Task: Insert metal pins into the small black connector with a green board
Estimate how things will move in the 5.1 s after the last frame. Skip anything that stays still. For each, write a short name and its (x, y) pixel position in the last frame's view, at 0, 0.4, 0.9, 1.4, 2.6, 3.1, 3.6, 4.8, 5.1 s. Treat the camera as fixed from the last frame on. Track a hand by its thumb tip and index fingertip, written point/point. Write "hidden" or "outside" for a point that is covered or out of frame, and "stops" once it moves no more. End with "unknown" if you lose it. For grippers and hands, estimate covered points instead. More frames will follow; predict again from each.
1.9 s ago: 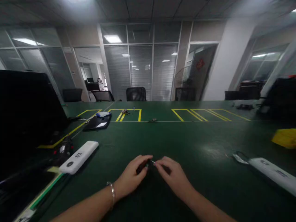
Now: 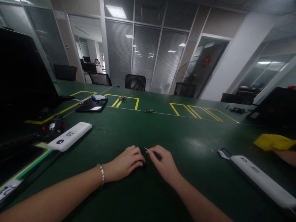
small screwdriver with dark green handle: (151, 152) (151, 152) (151, 153) (153, 151) (150, 158) (153, 156) (152, 159) stops
small black connector housing: hidden hidden (145, 156) (139, 160) (140, 158) (142, 152) stops
tiny green circuit board: hidden (142, 166) hidden hidden hidden (147, 153) (145, 156) (144, 155) (143, 155)
left hand: (142, 164)/(147, 166) (144, 162)/(149, 162) (144, 161)/(147, 165) (148, 173)/(145, 158) (144, 166)/(146, 155) (142, 160)/(145, 148) (144, 163)/(147, 151) (144, 159)/(146, 152) (143, 160)/(146, 152)
right hand: (150, 152)/(147, 155) (149, 152)/(146, 155) (149, 153)/(146, 157) (151, 153)/(148, 154) (147, 164)/(146, 159) (147, 158)/(148, 153) (146, 159)/(145, 155) (144, 162)/(143, 157) (143, 163)/(142, 153)

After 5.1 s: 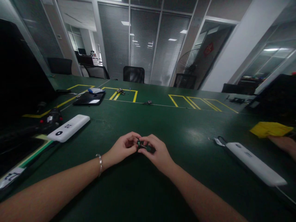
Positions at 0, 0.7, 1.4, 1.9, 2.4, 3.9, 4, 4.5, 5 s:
left hand: (139, 148)/(142, 141) (137, 147)/(141, 141) (136, 141)/(141, 134) (139, 144)/(143, 139) (138, 143)/(142, 139) (137, 143)/(141, 139) (137, 143)/(141, 140) (136, 139)/(137, 133) (137, 142)/(139, 138)
right hand: (139, 151)/(139, 142) (143, 146)/(140, 142) (146, 142)/(143, 146) (145, 144)/(143, 145) (145, 144)/(143, 145) (144, 145)/(141, 148) (144, 145)/(141, 148) (145, 143)/(142, 146) (145, 143)/(143, 146)

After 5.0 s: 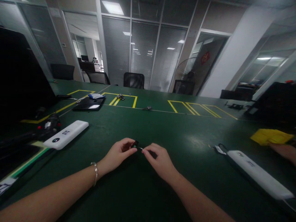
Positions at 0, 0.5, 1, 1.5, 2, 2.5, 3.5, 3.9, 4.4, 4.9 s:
small black connector housing: (136, 144) (137, 148) (138, 148) (138, 148) (138, 148) (138, 149) (138, 148) (137, 158) (136, 158) (137, 155)
tiny green circuit board: (135, 146) (135, 146) (135, 147) (135, 148) (135, 148) (135, 148) (136, 147) (139, 159) (143, 164) (143, 162)
left hand: (136, 150)/(138, 145) (136, 149)/(140, 141) (138, 151)/(141, 146) (137, 150)/(142, 146) (137, 151)/(141, 146) (136, 150)/(141, 147) (135, 149)/(139, 146) (138, 156)/(142, 156) (139, 154)/(140, 154) (137, 164)/(140, 153)
right hand: (145, 151)/(142, 154) (144, 151)/(142, 153) (144, 152)/(142, 154) (144, 151)/(141, 154) (144, 151)/(141, 154) (145, 151)/(142, 154) (147, 148)/(144, 151) (147, 148)/(144, 151) (145, 152)/(144, 153) (142, 168)/(144, 161)

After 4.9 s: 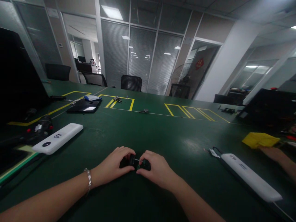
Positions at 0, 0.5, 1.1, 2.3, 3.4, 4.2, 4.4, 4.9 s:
small screwdriver with dark green handle: (142, 162) (143, 160) (144, 158) (145, 157) (147, 156) (143, 162) stops
tiny green circuit board: (139, 167) (139, 163) hidden hidden (144, 158) (137, 159) stops
left hand: (133, 169)/(136, 158) (132, 163)/(136, 150) (132, 162)/(136, 151) (132, 163)/(137, 151) (133, 164)/(137, 151) (137, 168)/(139, 154) (137, 168)/(139, 154) (136, 161)/(140, 153)
right hand: (138, 173)/(140, 166) (140, 169)/(140, 160) (141, 167)/(141, 158) (141, 167)/(142, 161) (143, 162)/(144, 157) (137, 165)/(137, 158) stops

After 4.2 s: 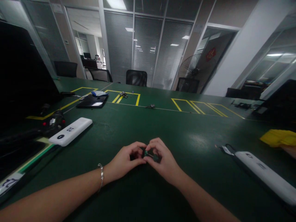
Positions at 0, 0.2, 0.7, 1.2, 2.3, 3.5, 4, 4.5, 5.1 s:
small screwdriver with dark green handle: (153, 157) (153, 157) (154, 157) (154, 157) (152, 149) (152, 150) (150, 152) stops
small black connector housing: (143, 152) (143, 152) (144, 152) (145, 149) (143, 146) (143, 147) (144, 150) (143, 151) (140, 149)
tiny green circuit board: (146, 154) (146, 153) (146, 154) (145, 153) (141, 146) (140, 146) (141, 148) stops
left hand: (147, 162)/(148, 149) (146, 162)/(148, 149) (146, 156)/(149, 148) (147, 156)/(148, 152) (143, 150)/(146, 145) (141, 149)/(145, 144) (141, 151)/(145, 147) (141, 152)/(145, 148) (141, 151)/(143, 143)
right hand: (147, 159)/(147, 152) (147, 159)/(147, 153) (147, 158)/(147, 152) (145, 158)/(144, 152) (148, 151)/(147, 145) (151, 151)/(148, 152) (150, 152)/(147, 154) (149, 153)/(146, 156) (148, 154)/(145, 158)

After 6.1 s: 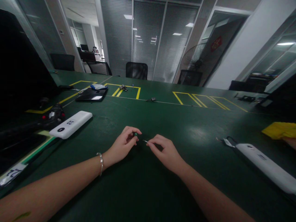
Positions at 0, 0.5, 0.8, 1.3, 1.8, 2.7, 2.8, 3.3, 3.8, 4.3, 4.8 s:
small screwdriver with dark green handle: (151, 144) (151, 144) (151, 144) (151, 143) (151, 145) (152, 147) (152, 147) (153, 142) (153, 143) (151, 147) (150, 150)
small black connector housing: (136, 136) (140, 142) (143, 141) (143, 141) (143, 142) (145, 145) (145, 145) (143, 139) (142, 152) (139, 151) (139, 151)
tiny green circuit board: hidden hidden (142, 141) (141, 141) (140, 140) (145, 145) (145, 145) (140, 137) (143, 146) (145, 156) hidden
left hand: (138, 138)/(141, 134) (140, 145)/(144, 138) (141, 141)/(146, 135) (142, 145)/(148, 138) (142, 144)/(147, 139) (143, 146)/(149, 142) (143, 146)/(148, 142) (139, 140)/(144, 137) (145, 150)/(146, 154) (147, 166)/(142, 150) (145, 159)/(148, 147)
right hand: (150, 144)/(146, 147) (149, 144)/(146, 146) (150, 144)/(147, 146) (150, 144)/(147, 146) (149, 146)/(145, 147) (148, 145)/(145, 149) (148, 146)/(145, 149) (151, 143)/(148, 146) (151, 143)/(148, 146) (147, 153)/(145, 148) (147, 156)/(146, 152)

